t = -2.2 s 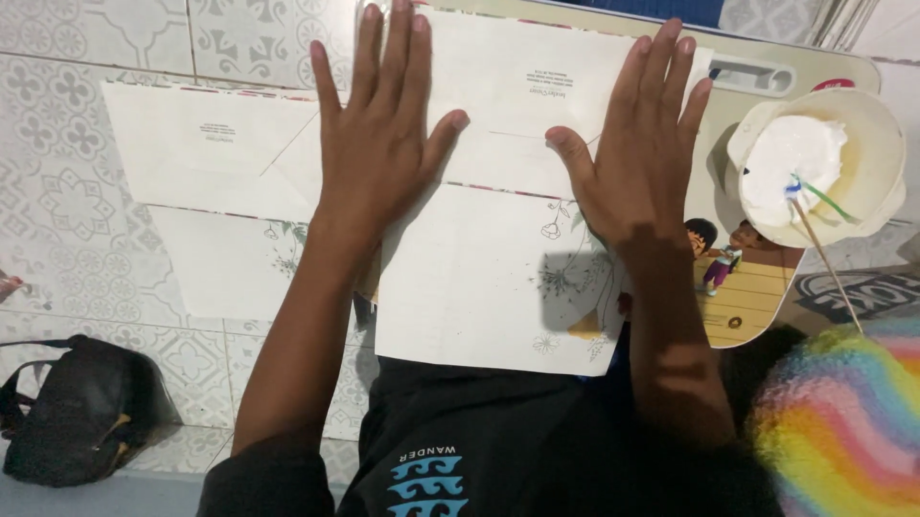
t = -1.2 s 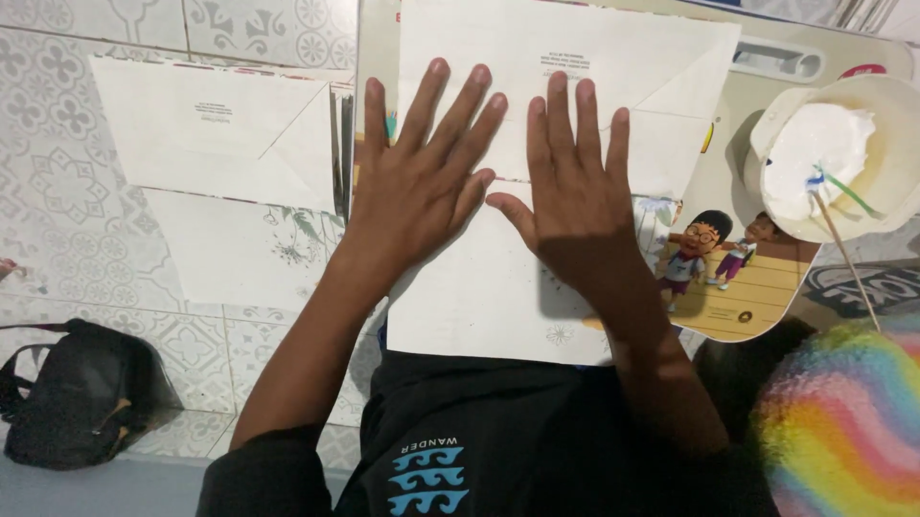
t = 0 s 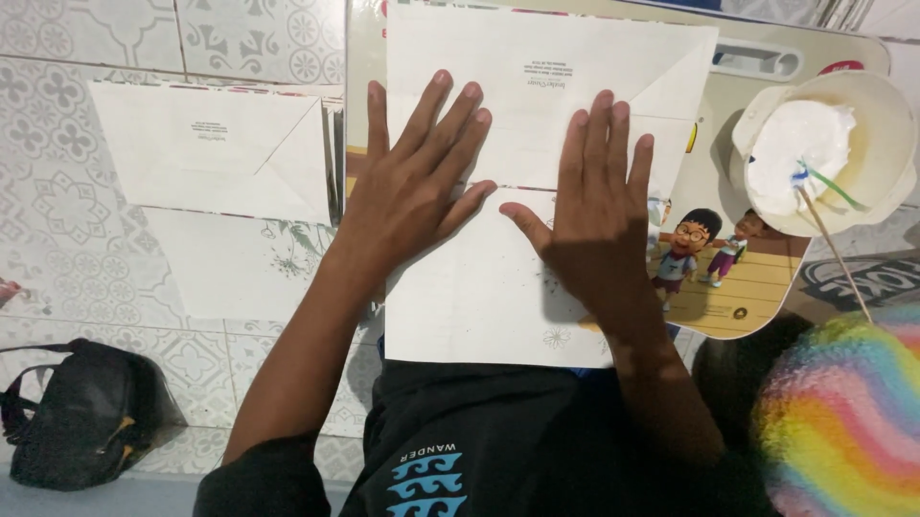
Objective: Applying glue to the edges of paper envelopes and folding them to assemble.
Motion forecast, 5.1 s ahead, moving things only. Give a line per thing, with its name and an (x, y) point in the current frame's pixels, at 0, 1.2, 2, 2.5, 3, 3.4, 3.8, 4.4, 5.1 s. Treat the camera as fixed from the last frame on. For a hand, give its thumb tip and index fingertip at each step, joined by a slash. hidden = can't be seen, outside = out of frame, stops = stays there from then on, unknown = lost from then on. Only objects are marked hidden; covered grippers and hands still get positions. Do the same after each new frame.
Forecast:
white floral paper envelope: (526, 187) (520, 189) (524, 185) (522, 183) (520, 185) (522, 190) (522, 187) (520, 189) (508, 204)
left hand: (493, 182)/(484, 110) (535, 125)/(513, 28) (536, 127)/(547, 47) (532, 116)/(506, 20) (494, 82)/outside (495, 75)/outside (454, 57)/outside (447, 61)/outside (515, 128)/(511, 51)
right hand: (500, 199)/(577, 119) (506, 242)/(580, 165) (517, 193)/(625, 114) (532, 105)/(641, 20) (526, 122)/(636, 34) (515, 157)/(605, 69) (520, 151)/(609, 68) (504, 169)/(583, 82) (475, 212)/(530, 121)

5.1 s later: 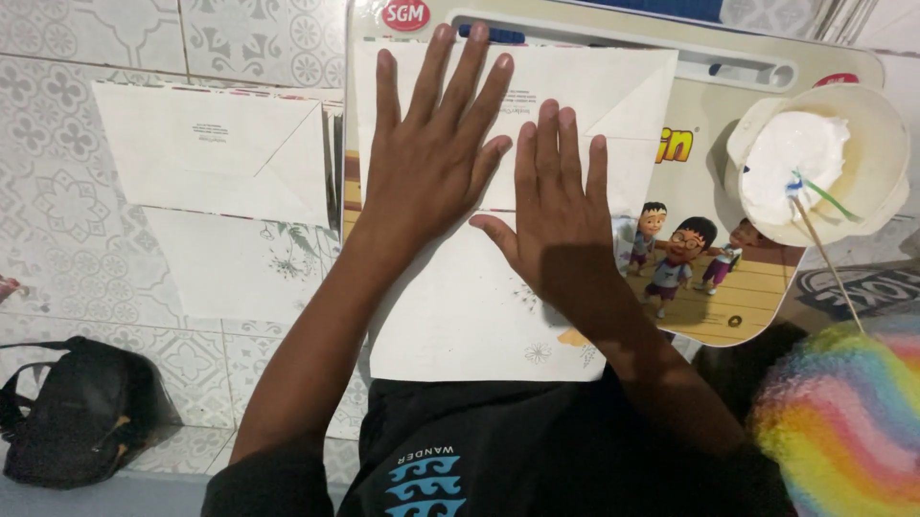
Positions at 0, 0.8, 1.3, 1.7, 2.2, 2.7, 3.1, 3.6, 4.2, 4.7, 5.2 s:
white floral paper envelope: (503, 211) (504, 210) (502, 208) (503, 209) (498, 212) (485, 211) (481, 208) (488, 205) (489, 204) stops
left hand: (510, 136)/(507, 60) (525, 140)/(517, 56) (467, 100)/(440, 19) (442, 86)/(399, 11) (356, 153)/(332, 112) (396, 188)/(346, 153) (383, 179)/(327, 124) (514, 188)/(510, 102) (523, 184)/(510, 94) (521, 193)/(558, 130) (521, 195)/(561, 144)
right hand: (471, 219)/(526, 129) (502, 210)/(589, 125) (547, 133)/(647, 52) (571, 127)/(671, 58) (611, 190)/(666, 151) (608, 195)/(676, 156) (618, 189)/(675, 150) (513, 211)/(562, 136) (532, 210)/(551, 152) (538, 189)/(601, 115) (529, 205)/(592, 122)

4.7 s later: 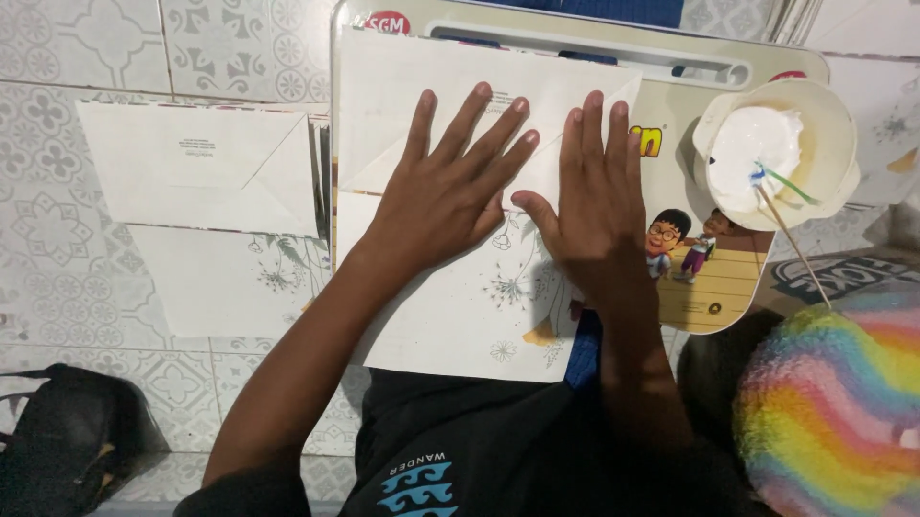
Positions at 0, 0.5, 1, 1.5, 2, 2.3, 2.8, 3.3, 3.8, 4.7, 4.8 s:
white floral paper envelope: (477, 207) (476, 210) (476, 207) (477, 211) (476, 210) (497, 209) (502, 206) (500, 205) (498, 205) (506, 214) (512, 215)
left hand: (502, 197)/(533, 136) (501, 199)/(537, 149) (499, 198)/(540, 157) (505, 200)/(519, 168) (509, 198)/(521, 127) (537, 198)/(544, 127) (506, 164)/(481, 69) (495, 153)/(451, 60) (440, 113)/(404, 45) (406, 187)/(346, 137) (404, 186)/(354, 138)
right hand: (518, 192)/(572, 120) (509, 207)/(565, 127) (513, 189)/(570, 123) (519, 205)/(553, 146) (527, 208)/(528, 173) (554, 190)/(575, 145) (526, 189)/(600, 120) (513, 189)/(593, 104) (540, 217)/(628, 161) (628, 217)/(647, 187) (631, 219)/(659, 187)

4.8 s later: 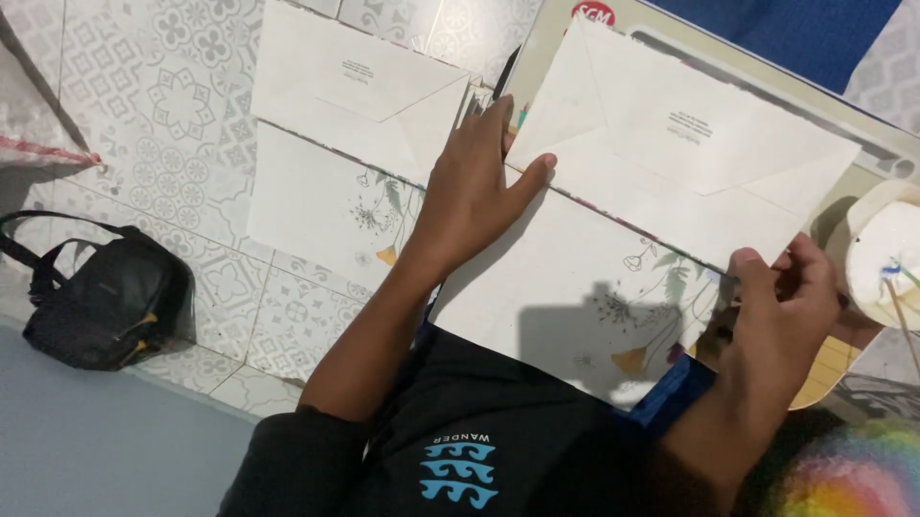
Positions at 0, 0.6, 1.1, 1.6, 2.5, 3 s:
white floral paper envelope: (621, 223) (385, 176) (302, 158) (313, 159) (542, 74) (542, 74)
left hand: (543, 162)/(505, 104) (224, 106)/(210, 49) (200, 130)/(176, 90) (239, 123)/(203, 81) (568, 44)/outside outside
right hand: (750, 258)/(788, 235) (519, 194)/(538, 141) (350, 209)/(384, 132) (353, 224)/(383, 159) (916, 333)/(910, 266) outside

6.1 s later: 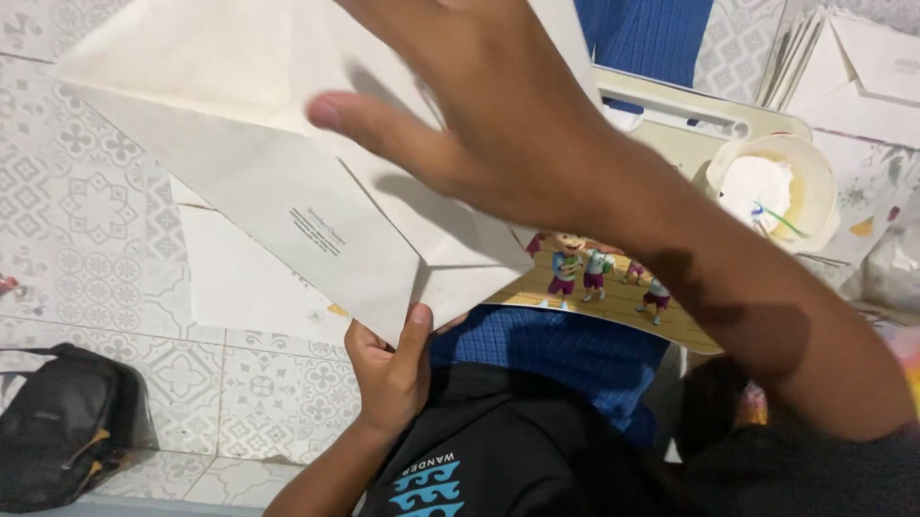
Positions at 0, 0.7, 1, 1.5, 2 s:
white floral paper envelope: (359, 108) (521, 166) (569, 143) (581, 129) (582, 146)
left hand: (425, 313)/(416, 278) (537, 373)/(533, 343) (505, 314)/(504, 278) (505, 255)/(495, 210) (525, 330)/(508, 324)

